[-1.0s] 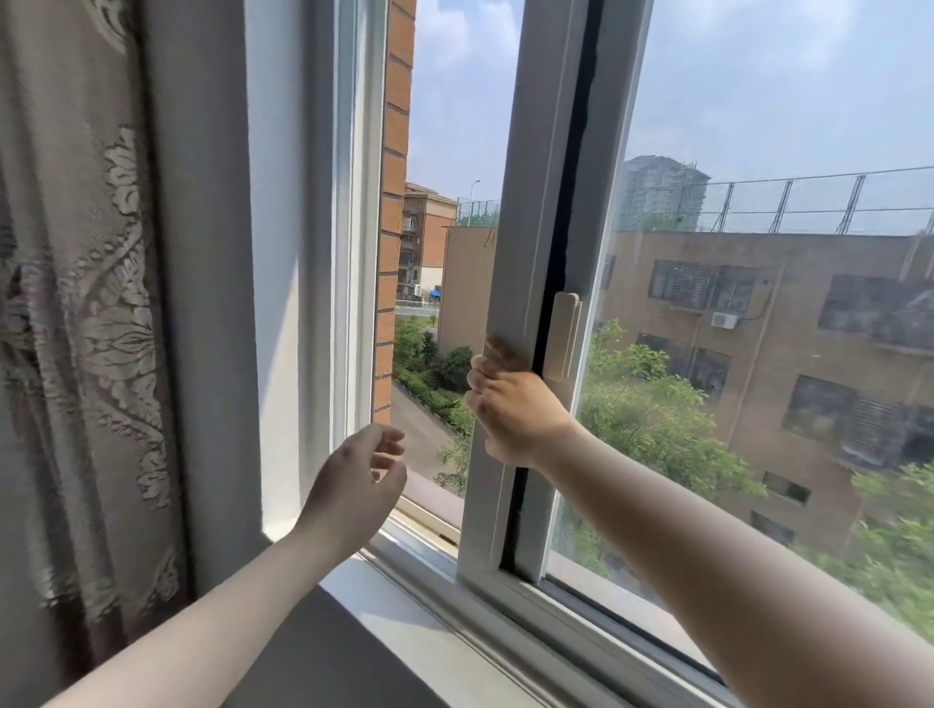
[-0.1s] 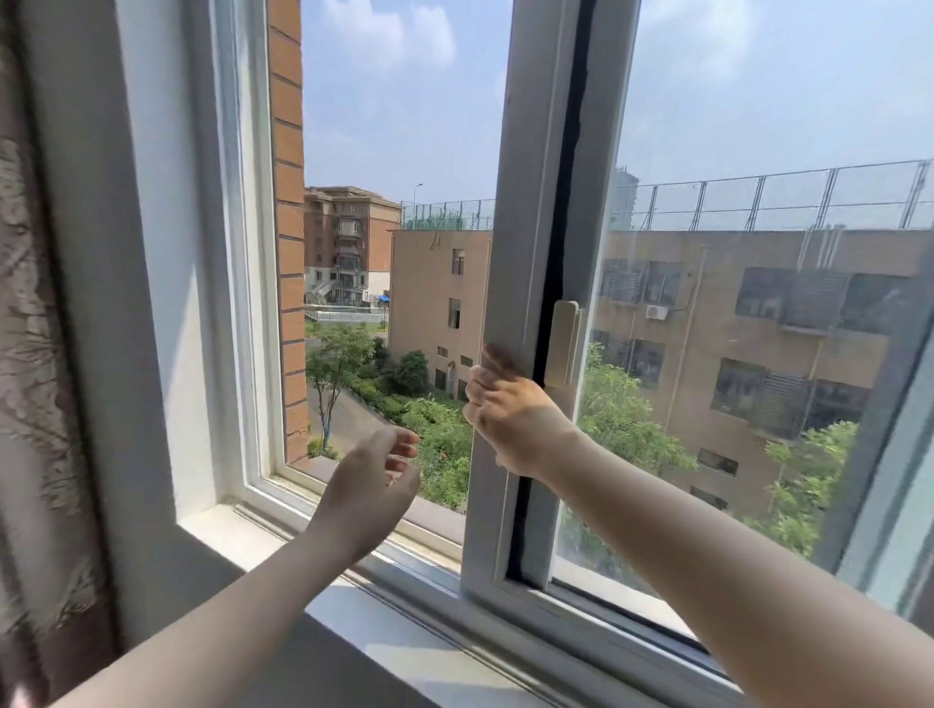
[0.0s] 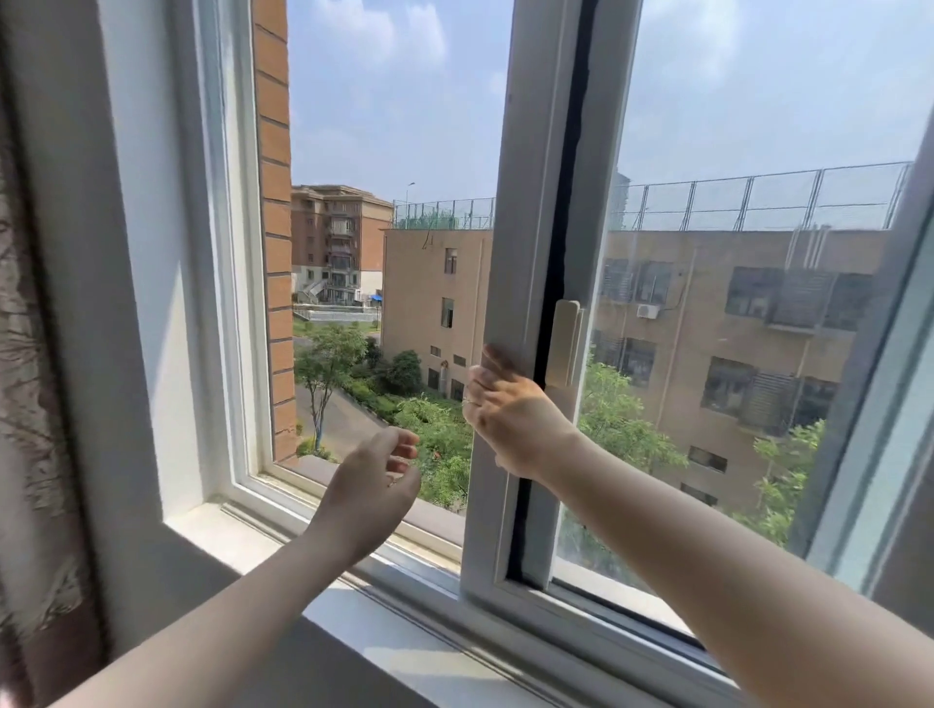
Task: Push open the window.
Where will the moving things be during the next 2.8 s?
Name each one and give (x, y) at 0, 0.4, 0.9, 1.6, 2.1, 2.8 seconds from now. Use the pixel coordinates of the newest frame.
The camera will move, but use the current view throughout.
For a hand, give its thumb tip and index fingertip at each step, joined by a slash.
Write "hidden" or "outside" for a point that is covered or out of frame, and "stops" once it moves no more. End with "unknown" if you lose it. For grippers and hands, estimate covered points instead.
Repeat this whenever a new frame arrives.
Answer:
gray-framed sliding window sash: (522, 299) (597, 307) (673, 319) (779, 332) (852, 345) (889, 354)
left hand: (416, 459)/(419, 436) (490, 475)/(491, 450) (556, 492)/(558, 467) (627, 507)/(633, 483) (661, 529)/(667, 507) (673, 530)/(679, 506)
right hand: (487, 421)/(461, 390) (559, 446)/(539, 415) (637, 472)/(605, 434) (737, 505)/(702, 467) (810, 536)/(770, 490) (827, 581)/(808, 512)

